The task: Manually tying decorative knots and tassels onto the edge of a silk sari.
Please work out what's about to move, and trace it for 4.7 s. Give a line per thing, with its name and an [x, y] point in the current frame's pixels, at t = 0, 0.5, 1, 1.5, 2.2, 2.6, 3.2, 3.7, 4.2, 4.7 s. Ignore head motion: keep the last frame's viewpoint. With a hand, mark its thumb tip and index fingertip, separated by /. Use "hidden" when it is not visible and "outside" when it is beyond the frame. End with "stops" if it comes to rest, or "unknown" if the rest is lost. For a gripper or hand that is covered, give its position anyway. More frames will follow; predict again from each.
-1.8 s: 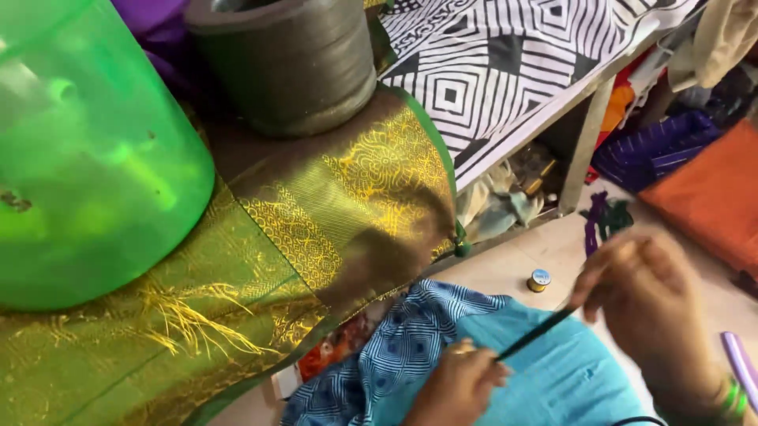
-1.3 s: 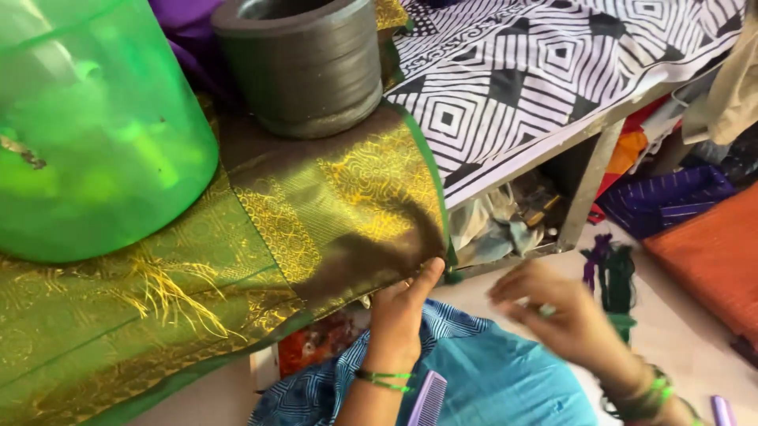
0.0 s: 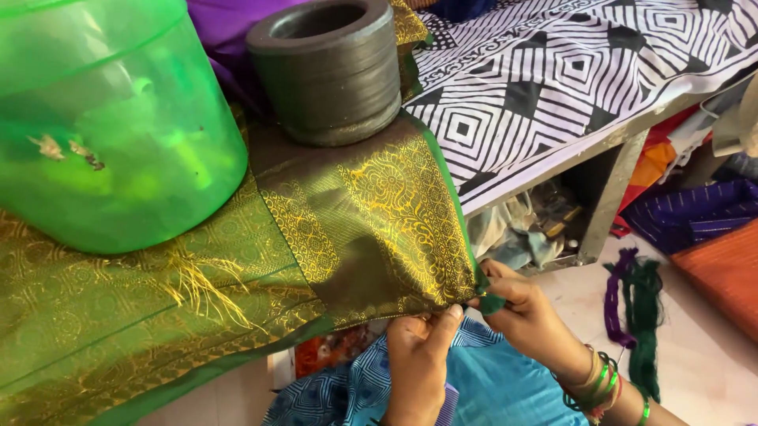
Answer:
dark green thread bundle: hidden hidden [481, 309] hidden hidden [455, 332] [454, 334] [450, 325] [459, 323] [452, 322]
left hand: [459, 309]/[459, 292] [455, 311]/[455, 318] [455, 311]/[460, 308] [465, 308]/[465, 303] [441, 291]/[450, 281] [451, 281]/[469, 280] [445, 293]/[464, 308] [444, 286]/[456, 286] [450, 286]/[475, 299] [446, 287]/[465, 296]
right hand: [477, 307]/[469, 301] [473, 305]/[462, 295] [477, 304]/[476, 309] [484, 299]/[485, 301] [475, 307]/[470, 307] [483, 318]/[471, 312] [486, 292]/[483, 273] [458, 305]/[460, 294] [486, 264]/[487, 267] [486, 277]/[483, 279]

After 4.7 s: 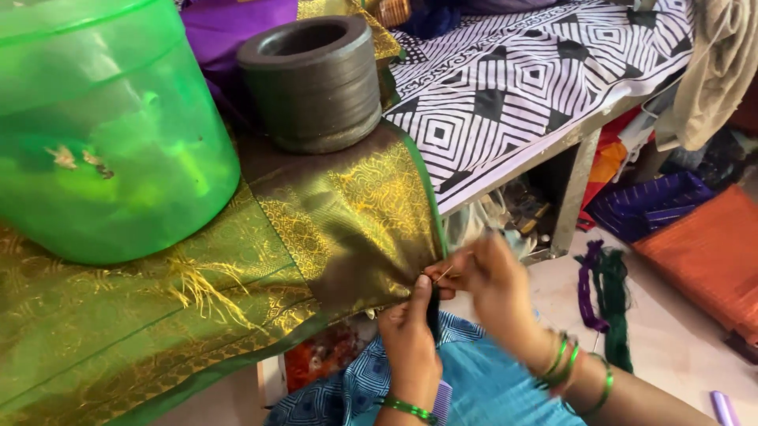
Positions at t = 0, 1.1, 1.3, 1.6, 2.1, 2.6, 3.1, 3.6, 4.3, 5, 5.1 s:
dark green thread bundle: [434, 312] [529, 189] [553, 310] [456, 361] [438, 312] [445, 306] [429, 319] [434, 329] [430, 304] [455, 355] [456, 339]
purple comb: [442, 404] [442, 404] [442, 404] [442, 404] [442, 404] outside [470, 375] [493, 288] [502, 317] hidden hidden
left hand: [426, 281]/[445, 288] [427, 283]/[428, 281] [434, 303]/[436, 288] [443, 297]/[454, 294] [431, 313]/[433, 307] [439, 268]/[436, 256] [429, 273]/[438, 281] [427, 272]/[433, 277] [425, 275]/[432, 281] [449, 314]/[447, 308] [443, 302]/[441, 298]
right hand: [461, 266]/[459, 268] [717, 80]/[686, 77] unknown

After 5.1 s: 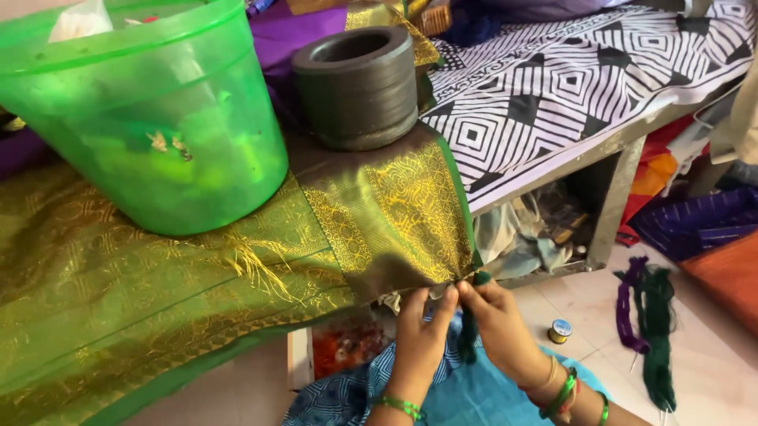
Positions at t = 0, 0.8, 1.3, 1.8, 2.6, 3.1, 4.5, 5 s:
dark green thread bundle: [468, 331] [464, 330] [463, 313] [462, 296] [470, 319] [475, 297] [476, 312] [458, 321]
gold thread strand: hidden hidden hidden [309, 253] hidden hidden [485, 277] [482, 273]
left hand: [455, 292]/[455, 290] [463, 278]/[464, 291] [462, 267]/[462, 264] [465, 269]/[451, 265] [462, 266]/[465, 273] [464, 266]/[468, 269] [474, 263]/[483, 271] [469, 279]/[470, 290]
right hand: [461, 286]/[456, 298] [470, 279]/[455, 288] [429, 261]/[435, 254] [336, 273]/[337, 265] [668, 232]/[653, 241] [537, 296]/[524, 284] [496, 328]/[488, 281] [504, 291]/[498, 288]

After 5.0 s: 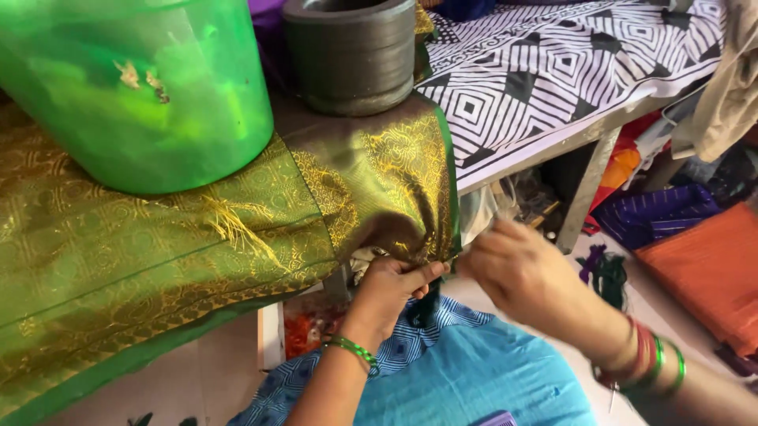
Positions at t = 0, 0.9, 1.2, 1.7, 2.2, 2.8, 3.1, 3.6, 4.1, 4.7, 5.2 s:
dark green thread bundle: [424, 305] hidden hidden hidden hidden hidden hidden [472, 287] [451, 290] [458, 289] [467, 288]
gold thread strand: [451, 258] [412, 247] [431, 259] [442, 263] [426, 256] [414, 270] [414, 254] [439, 261] [430, 258] [447, 268] [423, 268]
left hand: [438, 264]/[438, 275] [416, 261]/[414, 250] [431, 266]/[429, 262] [431, 267]/[431, 264] [429, 266]/[426, 266] [426, 273]/[420, 270] [427, 269]/[423, 265] [437, 270]/[429, 269] [421, 262]/[416, 261] [443, 275]/[441, 268] [427, 275]/[425, 273]
right hand: [472, 277]/[466, 273] [421, 241]/[413, 237] [429, 258]/[426, 242] [468, 280]/[453, 273] [433, 254]/[425, 244] [429, 271]/[422, 259] [425, 257]/[418, 244] [445, 258]/[443, 260] [441, 262]/[441, 264] [458, 273]/[457, 265] [447, 278]/[428, 262]

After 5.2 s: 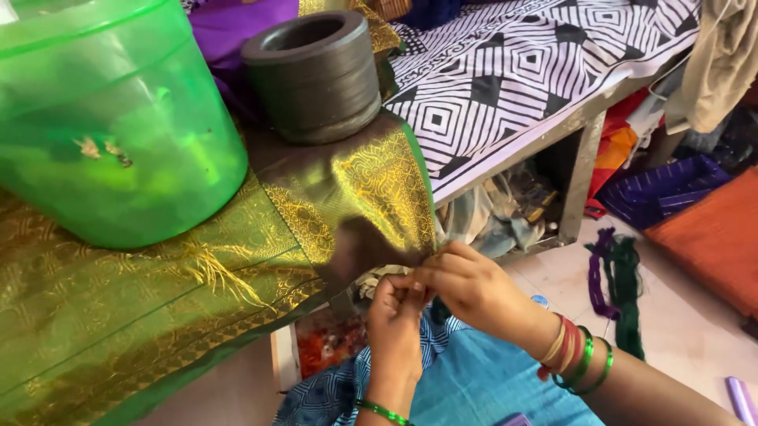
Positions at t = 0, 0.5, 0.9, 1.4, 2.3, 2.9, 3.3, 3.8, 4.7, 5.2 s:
dark green thread bundle: [438, 311] [438, 311] [438, 311] [438, 311] [438, 311] [438, 311] [438, 311] [438, 311] [425, 278] [424, 291]
gold thread strand: [415, 276] [418, 273] [427, 274] [438, 268] [424, 268] [436, 266] [419, 264] [421, 271] [427, 282] [418, 253]
left hand: [420, 281]/[419, 280] [416, 279]/[416, 280] [425, 280]/[423, 282] [441, 287]/[434, 284] [414, 270]/[408, 271] [432, 272]/[430, 268] [419, 276]/[420, 273] [420, 276]/[414, 275] [422, 288]/[419, 285] [412, 263]/[407, 259]
right hand: [437, 284]/[415, 270] [428, 281]/[421, 266] [435, 275]/[429, 266] [443, 253]/[444, 247] [446, 270]/[433, 266] [446, 276]/[444, 268] [430, 275]/[425, 259] [436, 273]/[430, 262] [439, 301]/[436, 296] unknown

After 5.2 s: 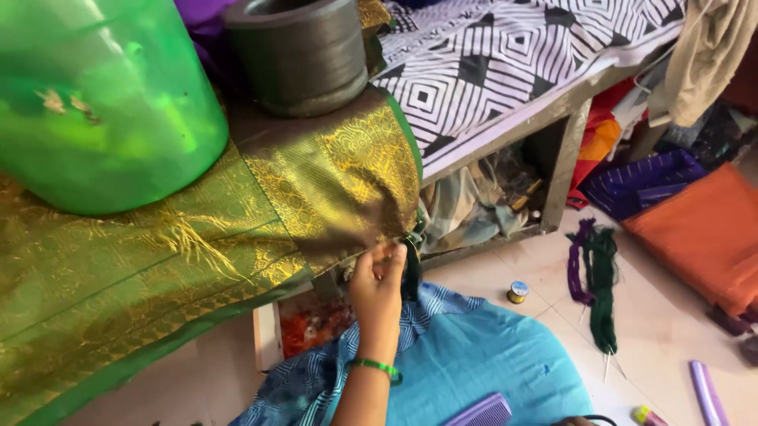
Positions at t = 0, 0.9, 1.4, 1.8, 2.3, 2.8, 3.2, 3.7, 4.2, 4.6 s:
dark green thread bundle: [411, 272] [399, 261] [409, 283] [399, 265] [406, 273] [407, 275] [411, 286] [415, 285] [398, 298] [383, 318]
black-handled scissors: hidden [513, 291] [508, 290] [500, 284] [517, 262] [500, 247] [479, 238] [473, 242] [508, 405] [477, 420]
left hand: [400, 249]/[395, 246] [386, 248]/[389, 249] [397, 257]/[395, 258] [395, 259]/[393, 263] [398, 241]/[406, 245] [402, 246]/[412, 246] [403, 255]/[414, 252] [406, 259]/[414, 257] [394, 273]/[406, 275] [341, 276]/[361, 276]

